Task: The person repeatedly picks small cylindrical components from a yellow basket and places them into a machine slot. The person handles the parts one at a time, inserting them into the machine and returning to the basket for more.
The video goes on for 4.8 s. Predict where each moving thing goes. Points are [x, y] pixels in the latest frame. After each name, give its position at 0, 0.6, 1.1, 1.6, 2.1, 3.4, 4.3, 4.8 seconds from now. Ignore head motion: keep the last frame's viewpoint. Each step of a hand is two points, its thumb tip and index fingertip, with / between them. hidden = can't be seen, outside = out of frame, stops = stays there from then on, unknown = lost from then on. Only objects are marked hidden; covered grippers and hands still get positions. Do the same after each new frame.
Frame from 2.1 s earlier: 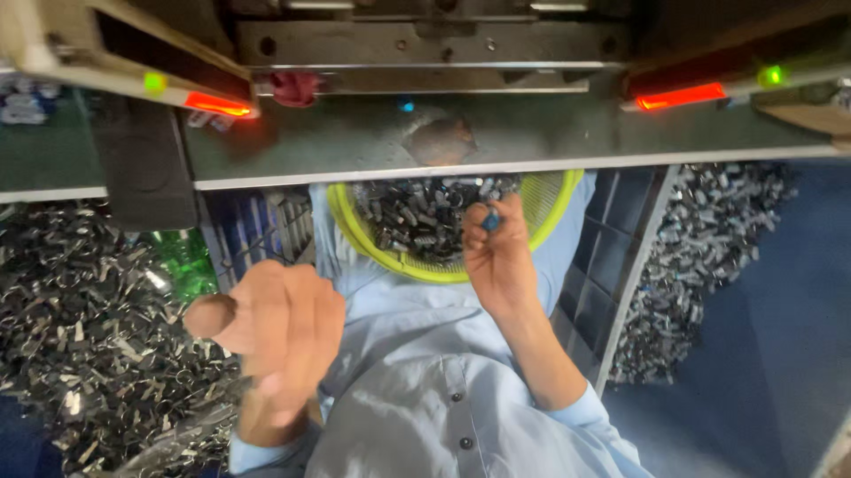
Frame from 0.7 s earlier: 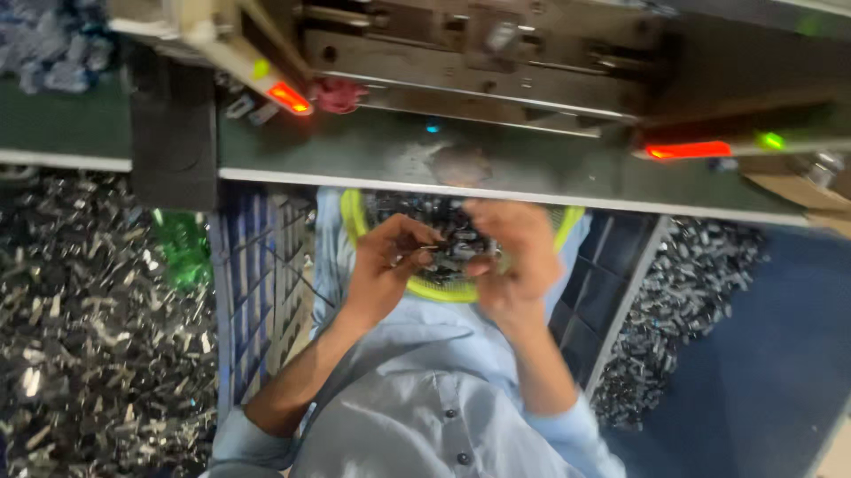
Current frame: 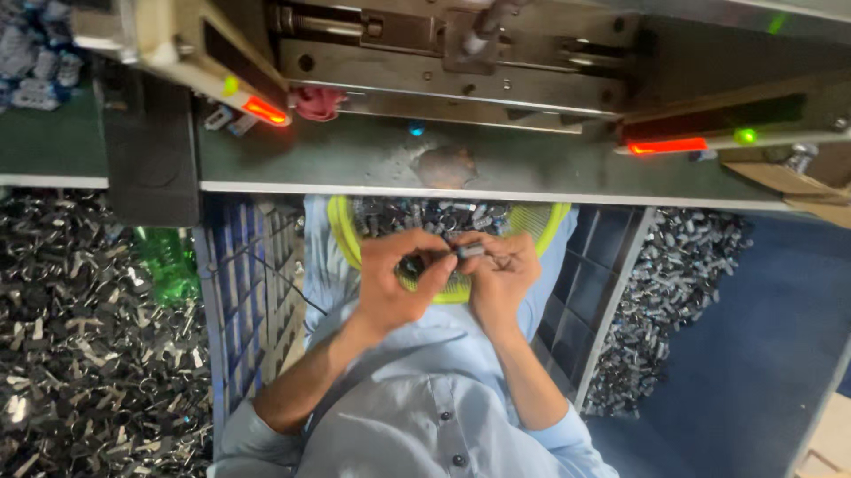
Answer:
small grey and blue component: [469, 251] [477, 62] hidden hidden hidden hidden hidden hidden
small grey and blue component: hidden hidden hidden hidden hidden [396, 242] [440, 238] [461, 58]
left hand: [447, 262]/[441, 253] [353, 257]/[383, 273] [393, 234]/[399, 230] unknown
right hand: [464, 251]/[489, 242] [497, 93]/[491, 66] [450, 92]/[444, 44] [412, 211]/[406, 197] [396, 236]/[405, 232] [430, 250]/[425, 239] [436, 242]/[454, 231] [470, 93]/[471, 60]

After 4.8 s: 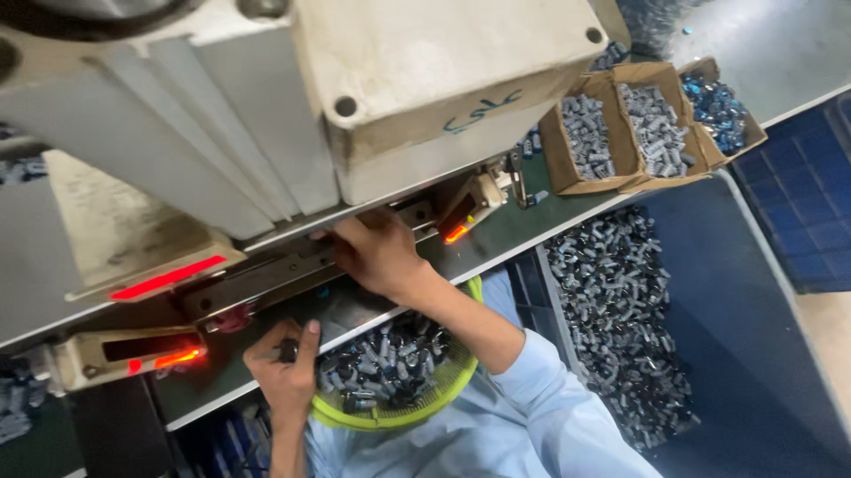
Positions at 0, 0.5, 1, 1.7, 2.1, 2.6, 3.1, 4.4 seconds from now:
small grey and blue component: hidden hidden [361, 360] [392, 335] [310, 236] hidden hidden hidden
small grey and blue component: hidden hidden hidden hidden hidden hidden [377, 376] [327, 241]
left hand: [315, 323]/[304, 348] [307, 342]/[306, 360] [360, 371]/[363, 370] [325, 402]/[312, 383] [395, 407]/[398, 378] [382, 397]/[385, 390] [378, 387]/[365, 374] [320, 316]/[304, 330]
right hand: [341, 250]/[324, 234] [363, 305]/[347, 310] [370, 367]/[364, 355] [386, 345]/[401, 324] [334, 253]/[317, 236] [376, 293]/[351, 288] [394, 380]/[389, 370] [351, 247]/[347, 233]

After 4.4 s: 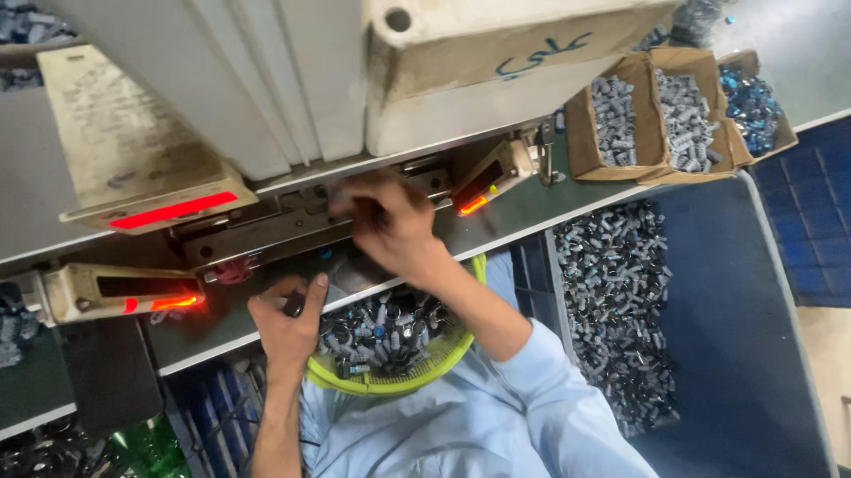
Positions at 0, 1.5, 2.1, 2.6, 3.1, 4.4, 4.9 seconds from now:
small grey and blue component: hidden [380, 330] [335, 190] [322, 189] hidden hidden hidden
small grey and blue component: hidden hidden hidden hidden [380, 351] [387, 326] [378, 265]
left hand: [320, 279]/[303, 292] [361, 341]/[359, 335] [394, 383]/[397, 337] [376, 377]/[392, 361] [364, 378]/[374, 362] [374, 347]/[372, 342] [370, 356]/[376, 345]
right hand: [360, 211]/[357, 196] [378, 338]/[387, 319] [361, 209]/[345, 194] [350, 204]/[324, 186] [382, 348]/[379, 337] [395, 325]/[398, 316] [390, 261]/[389, 256]

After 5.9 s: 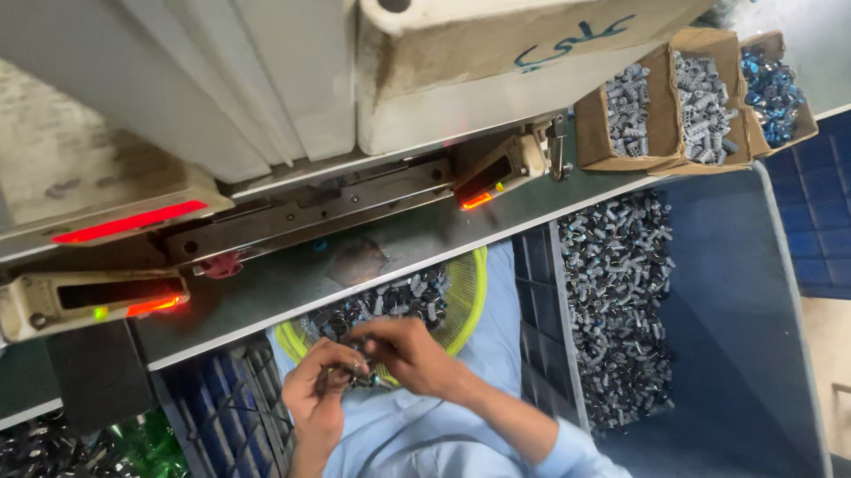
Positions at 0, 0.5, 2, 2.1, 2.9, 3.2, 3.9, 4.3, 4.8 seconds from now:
small grey and blue component: hidden [377, 333] [321, 174] [316, 175] hidden hidden hidden hidden hidden
small grey and blue component: hidden hidden hidden hidden [369, 336] [369, 331] [377, 333] [380, 269] [326, 169]
bunch of dark metal clips: [332, 378] [348, 352] hidden hidden [350, 362] [345, 358] [357, 364] [331, 399] [331, 398]
left hand: [348, 368]/[357, 361] [362, 342]/[363, 330] [352, 400]/[371, 382] [370, 379]/[373, 378] [373, 361]/[345, 340] [368, 352]/[349, 334] [346, 361]/[354, 355] [344, 386]/[346, 383] [358, 381]/[348, 401]
right hand: [372, 344]/[352, 333] [391, 324]/[380, 318] [353, 176]/[338, 171] [339, 183]/[324, 173] [381, 347]/[373, 327] [385, 345]/[373, 333] [379, 336]/[389, 322] [386, 271]/[399, 258] [354, 177]/[338, 162]

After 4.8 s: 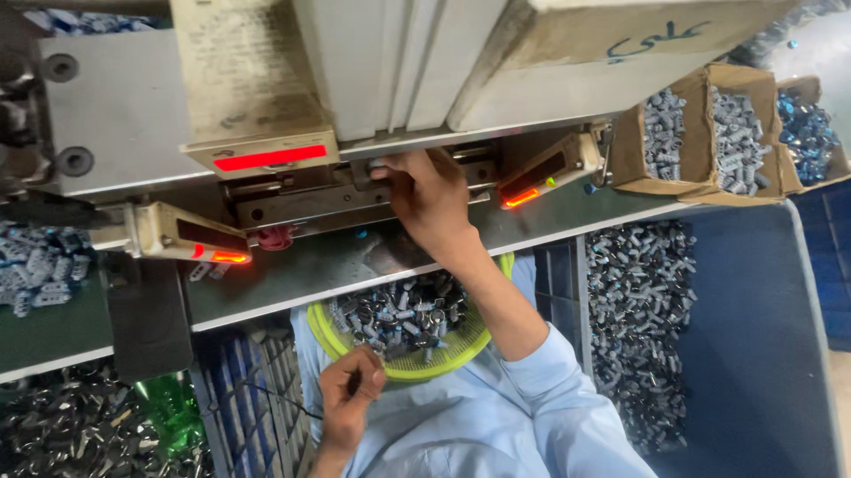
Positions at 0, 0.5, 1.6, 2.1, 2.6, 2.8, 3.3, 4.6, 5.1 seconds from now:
small grey and blue component: hidden hidden [377, 339] [440, 267] [437, 250] [371, 154] [374, 166] hidden hidden
small grey and blue component: hidden hidden hidden hidden hidden hidden hidden [439, 313] [422, 206]
bunch of dark metal clips: [354, 382] [374, 368] [328, 366] [252, 444] hidden hidden hidden hidden hidden
left hand: [382, 369]/[369, 388] [404, 363]/[389, 358] [358, 372]/[355, 343] [283, 434]/[276, 392] [153, 477]/[209, 473] [238, 415]/[314, 408] [401, 296]/[381, 302] [417, 341]/[413, 333] [383, 342]/[394, 339]
right hand: [401, 174]/[391, 158] [423, 255]/[404, 243] [382, 341]/[395, 331] [435, 270]/[442, 271] [434, 239]/[452, 228] [389, 161]/[378, 158] [438, 215]/[401, 194] [446, 311]/[459, 306] [419, 205]/[437, 198]

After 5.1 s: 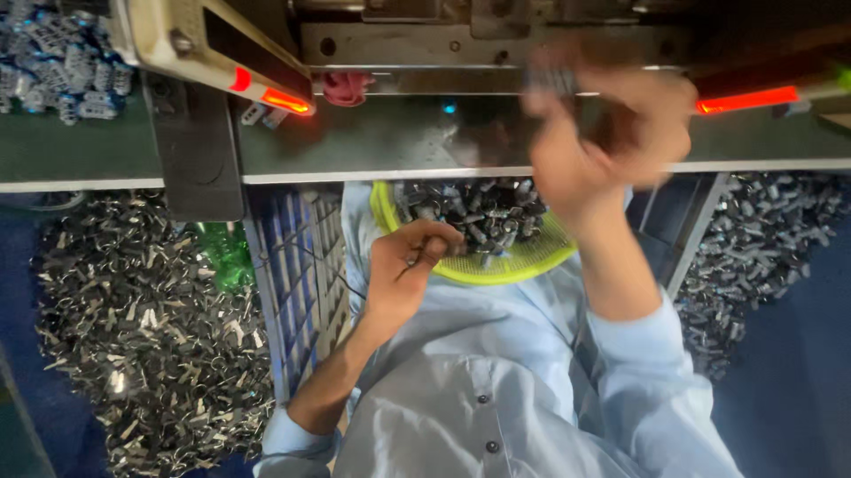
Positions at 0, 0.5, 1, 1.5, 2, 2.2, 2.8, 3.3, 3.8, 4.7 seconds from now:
small grey and blue component: hidden hidden [435, 237] [428, 241] [561, 109] [584, 22] outside hidden hidden hidden
small grey and blue component: hidden hidden hidden hidden hidden hidden hidden hidden [490, 240] [518, 193]
left hand: [443, 242]/[455, 241] [420, 259]/[427, 271] [427, 241]/[427, 223] [401, 264]/[411, 257] [176, 342]/[254, 353] [312, 309]/[371, 325] [487, 232]/[485, 228] [498, 253]/[511, 242] [486, 249]/[485, 229] [426, 238]/[439, 226]
right hand: [545, 77]/[584, 70] [525, 144]/[512, 116] [460, 239]/[452, 230] [427, 246]/[441, 228] [543, 147]/[576, 81] [558, 42]/outside [560, 109]/[538, 80] [569, 242]/[566, 232] [501, 238]/[508, 230] [517, 191]/[557, 175]

